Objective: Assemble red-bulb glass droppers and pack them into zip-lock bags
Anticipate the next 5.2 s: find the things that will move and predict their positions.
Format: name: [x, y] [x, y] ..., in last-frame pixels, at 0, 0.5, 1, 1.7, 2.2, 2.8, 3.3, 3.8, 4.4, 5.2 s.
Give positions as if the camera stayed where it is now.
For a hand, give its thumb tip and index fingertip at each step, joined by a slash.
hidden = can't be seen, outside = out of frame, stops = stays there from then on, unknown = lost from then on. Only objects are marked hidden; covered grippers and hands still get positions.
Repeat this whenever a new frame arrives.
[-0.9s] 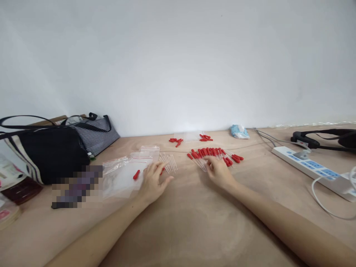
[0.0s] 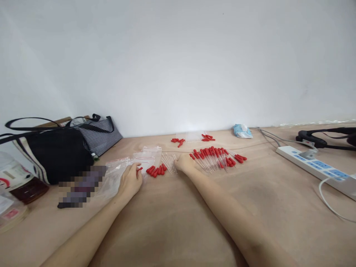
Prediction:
red rubber bulb: [139, 169] [177, 176] [186, 180] [185, 187] [186, 189] [213, 150] hidden hidden hidden hidden
clear glass dropper tube: hidden [196, 170] [199, 177] [197, 184] [197, 188] hidden hidden hidden hidden hidden
red rubber bulb: [150, 169] [150, 169] [150, 169] [150, 169] [150, 169] [150, 169] [149, 168] [155, 172] [183, 176] [184, 183]
clear glass dropper tube: hidden hidden hidden hidden hidden hidden hidden hidden [197, 174] [195, 183]
left hand: [139, 170]/[142, 164] [180, 179]/[182, 176] [187, 183]/[190, 181] [189, 187]/[190, 190] [190, 189]/[192, 191] [153, 174]/[150, 169] [150, 168]/[150, 169] [159, 171]/[162, 169] [184, 178]/[188, 176] [185, 183]/[189, 187]
right hand: [176, 161]/[179, 161] [198, 172]/[195, 172] [204, 181]/[198, 180] [207, 183]/[199, 185] [199, 187]/[197, 192] [212, 152]/[214, 153] [175, 161]/[178, 162] unknown

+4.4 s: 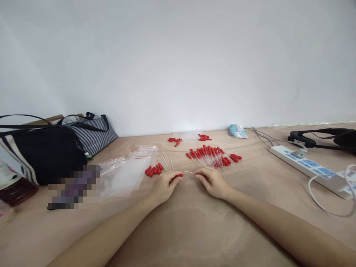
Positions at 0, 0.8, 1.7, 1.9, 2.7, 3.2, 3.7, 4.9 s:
red rubber bulb: [179, 176] [180, 182] [182, 163] [184, 153] [185, 153] [185, 153] [185, 153] hidden
clear glass dropper tube: [193, 174] [191, 182] [192, 167] [192, 167] [192, 164] [191, 162] [191, 162] hidden
red rubber bulb: hidden hidden hidden hidden [156, 163] [177, 178] [177, 180] [191, 151]
left hand: [180, 177]/[184, 176] [182, 183]/[185, 187] [171, 171]/[171, 164] [152, 163]/[152, 162] [159, 164]/[160, 163] [180, 179]/[183, 178] [180, 180]/[182, 182] [153, 166]/[151, 168]
right hand: [199, 176]/[194, 177] [195, 182]/[192, 185] [191, 168]/[188, 170] [188, 160]/[185, 156] [173, 162]/[175, 163] [200, 177]/[193, 176] [195, 183]/[186, 181] [192, 158]/[193, 158]

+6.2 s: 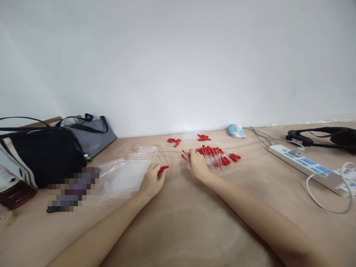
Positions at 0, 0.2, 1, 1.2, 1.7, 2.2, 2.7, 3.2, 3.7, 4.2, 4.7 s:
red rubber bulb: [164, 168] [174, 177] [177, 183] [176, 183] [175, 177] [191, 152] hidden hidden hidden hidden hidden
clear glass dropper tube: [185, 154] [193, 176] [190, 182] [189, 181] [189, 178] hidden hidden hidden hidden hidden hidden
red rubber bulb: hidden hidden hidden hidden hidden hidden [151, 170] [159, 162] [177, 181] [180, 183] [176, 179]
clear glass dropper tube: hidden hidden hidden hidden hidden hidden hidden [180, 159] [192, 180] [191, 184] [189, 178]
left hand: [166, 170]/[168, 169] [177, 178]/[177, 177] [181, 182]/[182, 185] [181, 183]/[181, 186] [175, 175]/[176, 174] [157, 169]/[153, 171] [158, 170]/[153, 173] [165, 165]/[163, 165] [182, 182]/[184, 181] [185, 185]/[186, 190] [179, 179]/[182, 178]
right hand: [187, 159]/[187, 158] [198, 178]/[192, 176] [197, 182]/[189, 182] [195, 182]/[189, 183] [191, 177]/[190, 180] [187, 159]/[187, 160] [164, 158]/[167, 159] [184, 162]/[183, 165] [198, 183]/[191, 181] [197, 186]/[189, 187] [198, 180]/[195, 183]

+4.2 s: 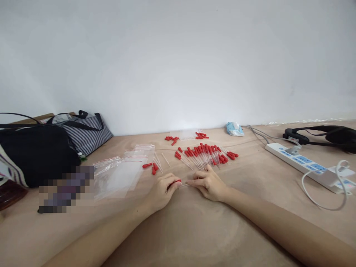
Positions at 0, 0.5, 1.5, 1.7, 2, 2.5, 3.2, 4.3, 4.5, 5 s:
red rubber bulb: [176, 182] [173, 177] [174, 182] [173, 181] [173, 185] [176, 188] [189, 150] hidden hidden hidden
red rubber bulb: [147, 165] [147, 165] [147, 165] [147, 165] [147, 165] [147, 165] [146, 165] [176, 176] [175, 175] [177, 190]
clear glass dropper tube: hidden hidden hidden hidden hidden hidden hidden [190, 175] [187, 176] [189, 186]
left hand: [181, 183]/[182, 189] [175, 178]/[179, 176] [178, 183]/[180, 186] [177, 181]/[180, 183] [179, 185]/[180, 188] [182, 189]/[183, 193] [148, 165]/[150, 164] [178, 177]/[181, 177] [177, 177]/[180, 178] [182, 189]/[182, 193]
right hand: [194, 184]/[185, 185] [195, 179]/[191, 181] [193, 182]/[189, 185] [191, 184]/[187, 186] [194, 183]/[187, 186] [189, 189]/[185, 194] [186, 156]/[188, 160] [199, 177]/[189, 175] [196, 180]/[187, 178] [194, 186]/[189, 186]

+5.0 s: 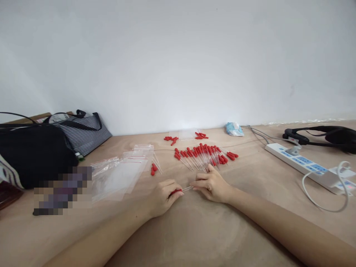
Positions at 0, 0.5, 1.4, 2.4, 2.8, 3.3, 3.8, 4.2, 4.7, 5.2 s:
red rubber bulb: [176, 191] [176, 190] [188, 150] hidden hidden hidden hidden hidden hidden hidden
red rubber bulb: [153, 172] [153, 172] [152, 171] [152, 169] [162, 167] [171, 176] [172, 181] [175, 189] [176, 185] hidden
clear glass dropper tube: hidden hidden hidden [163, 161] [187, 169] [186, 176] [185, 182] [188, 186] [187, 185] hidden
left hand: [182, 190]/[182, 194] [181, 190]/[180, 195] [152, 174]/[156, 170] [153, 171]/[157, 169] [161, 169]/[165, 166] [174, 177]/[178, 175] [176, 181]/[178, 182] [179, 188]/[183, 188] [178, 184]/[183, 183] [162, 171]/[160, 168]
right hand: [194, 187]/[189, 187] [187, 190]/[185, 195] [188, 157]/[188, 157] [164, 163]/[167, 162] [197, 171]/[190, 171] [196, 177]/[191, 180] [193, 184]/[187, 185] [196, 186]/[188, 188] [189, 185]/[189, 189] [199, 154]/[200, 155]

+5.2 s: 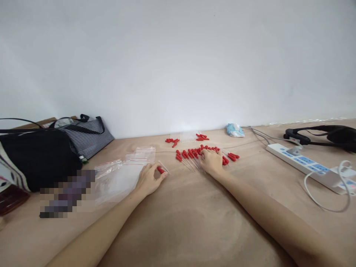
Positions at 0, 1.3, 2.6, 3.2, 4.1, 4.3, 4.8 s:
red rubber bulb: [161, 170] [170, 174] [175, 186] [179, 166] hidden hidden hidden
clear glass dropper tube: hidden [187, 172] [187, 182] [191, 167] hidden hidden hidden
red rubber bulb: hidden hidden hidden hidden [172, 142] [170, 143] [167, 180]
clear glass dropper tube: hidden hidden [176, 172] [175, 173] [173, 175] [181, 177] [188, 173]
left hand: [165, 172]/[162, 170] [173, 175]/[176, 174] [179, 185]/[180, 190] [173, 176]/[175, 170] [174, 143]/[172, 141] [171, 144]/[170, 143] [168, 180]/[172, 181]
right hand: [200, 155]/[202, 156] [191, 174]/[190, 176] [193, 182]/[188, 186] [194, 169]/[187, 166] [173, 176]/[177, 177] [185, 177]/[186, 177] [192, 175]/[189, 177]

